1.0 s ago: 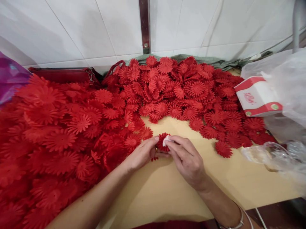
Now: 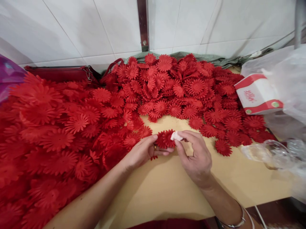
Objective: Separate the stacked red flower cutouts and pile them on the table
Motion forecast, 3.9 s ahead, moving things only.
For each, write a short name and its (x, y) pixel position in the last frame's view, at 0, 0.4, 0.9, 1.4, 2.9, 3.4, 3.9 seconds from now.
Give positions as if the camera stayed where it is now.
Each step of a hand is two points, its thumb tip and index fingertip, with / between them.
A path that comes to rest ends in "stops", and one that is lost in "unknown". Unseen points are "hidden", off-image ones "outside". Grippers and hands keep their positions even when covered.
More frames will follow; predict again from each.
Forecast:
small white tissue wad: (176, 136) (164, 139) (194, 127) (174, 137) (173, 136) (173, 138) (165, 143)
stack of red flower cutouts: (164, 140) (161, 140) (162, 137) (164, 139) (167, 139) (170, 141) (168, 136)
left hand: (160, 136)/(171, 140) (162, 138)/(169, 141) (159, 136)/(165, 136) (160, 140)/(165, 138) (167, 141)/(169, 133) (170, 143)/(172, 138) (165, 138)/(169, 136)
right hand: (179, 142)/(177, 133) (169, 147)/(161, 139) (191, 135)/(191, 126) (176, 146)/(169, 137) (177, 140)/(175, 132) (176, 141)/(173, 136) (170, 149)/(162, 142)

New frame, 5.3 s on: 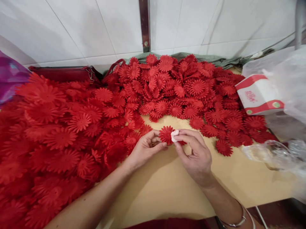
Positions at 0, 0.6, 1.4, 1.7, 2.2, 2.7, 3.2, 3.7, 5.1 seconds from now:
small white tissue wad: (175, 135) (170, 139) (178, 134) (169, 140) (167, 139) (176, 136) (200, 135) hidden (201, 140)
stack of red flower cutouts: (167, 135) (169, 134) (171, 138) (166, 132) (170, 136) (172, 140) (166, 131) (161, 134) (168, 147)
left hand: (170, 145)/(167, 139) (169, 143)/(167, 135) (171, 146)/(170, 138) (166, 141)/(164, 134) (171, 147)/(172, 140) (172, 149)/(175, 142) (165, 140)/(162, 135) (157, 135)/(160, 132) (168, 146)/(173, 143)
right hand: (178, 141)/(173, 137) (175, 144)/(170, 142) (180, 141)/(175, 136) (174, 147)/(168, 143) (173, 147)/(167, 143) (177, 144)/(170, 139) (198, 135)/(193, 130) (196, 137)/(189, 131) (176, 147)/(167, 148)

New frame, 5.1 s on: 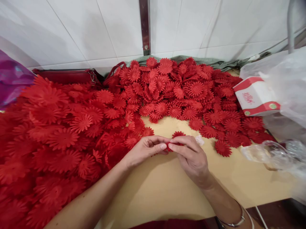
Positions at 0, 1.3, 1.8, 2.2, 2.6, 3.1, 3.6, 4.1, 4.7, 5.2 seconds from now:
small white tissue wad: (199, 140) (199, 140) (199, 140) (200, 139) (190, 133) (159, 139) (166, 135) (176, 131) (172, 134) (168, 137)
stack of red flower cutouts: (168, 147) (166, 146) (165, 146) (158, 139) (161, 141) (154, 143) (158, 141) (160, 137) (155, 135) (161, 138)
left hand: (168, 147)/(173, 144) (171, 154)/(168, 143) (168, 149)/(167, 146) (162, 140)/(160, 139) (166, 143)/(163, 143) (162, 144)/(158, 145) (164, 143)/(159, 143) (165, 142)/(160, 135) (148, 128)/(157, 131) (157, 132)/(163, 139)
right hand: (176, 147)/(166, 148) (171, 147)/(169, 144) (174, 147)/(171, 143) (193, 138)/(198, 135) (191, 136)/(189, 135) (164, 145)/(158, 143) (169, 140)/(164, 139) (177, 136)/(175, 132) (176, 140)/(176, 137) (169, 142)/(166, 141)

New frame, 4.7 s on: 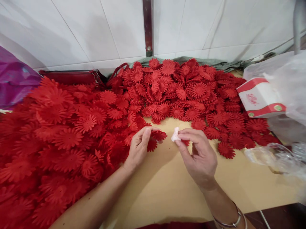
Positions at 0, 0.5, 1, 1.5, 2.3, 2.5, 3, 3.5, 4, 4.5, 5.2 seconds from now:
small white tissue wad: (175, 135) (171, 138) (199, 133) (196, 136) stops
stack of red flower cutouts: (158, 135) (164, 139) (163, 136) (163, 142) (165, 142) (165, 142) (165, 144) (166, 142) (167, 142) (165, 141) (169, 142)
left hand: (151, 129)/(159, 131) (160, 133)/(166, 140) (156, 132)/(164, 139) (167, 145)/(166, 139) (166, 147)/(167, 140) (168, 147)/(166, 137) (166, 148)/(165, 144) (168, 150)/(160, 137) (169, 144)/(168, 142) (167, 141)/(164, 143) (168, 145)/(168, 141)
right hand: (179, 142)/(179, 138) (172, 143)/(169, 142) (195, 134)/(192, 130) (169, 145)/(168, 136) (170, 144)/(168, 139) (170, 144)/(167, 141) (170, 145)/(167, 141) (169, 145)/(168, 139) (171, 141)/(168, 140) (166, 144)/(167, 141) (173, 140)/(169, 140)

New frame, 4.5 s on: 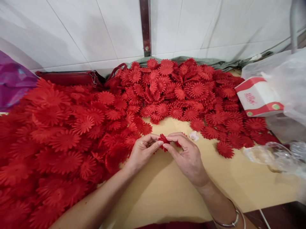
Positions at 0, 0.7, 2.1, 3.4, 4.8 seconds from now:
right hand: (164, 144)/(165, 141) (171, 140)/(167, 141) (175, 137)/(173, 137) (167, 142)/(162, 133) (169, 141)/(168, 142)

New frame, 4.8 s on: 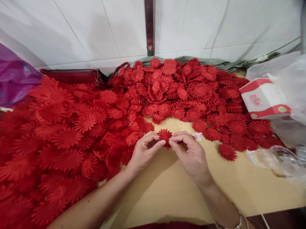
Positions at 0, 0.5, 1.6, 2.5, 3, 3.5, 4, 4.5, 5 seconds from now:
right hand: (172, 141)/(170, 143) (170, 141)/(170, 138) (175, 139)/(174, 146) (174, 139)/(174, 134) (178, 138)/(174, 131) (170, 142)/(166, 143) (168, 143)/(173, 148) (166, 148)/(172, 151) (170, 142)/(170, 147)

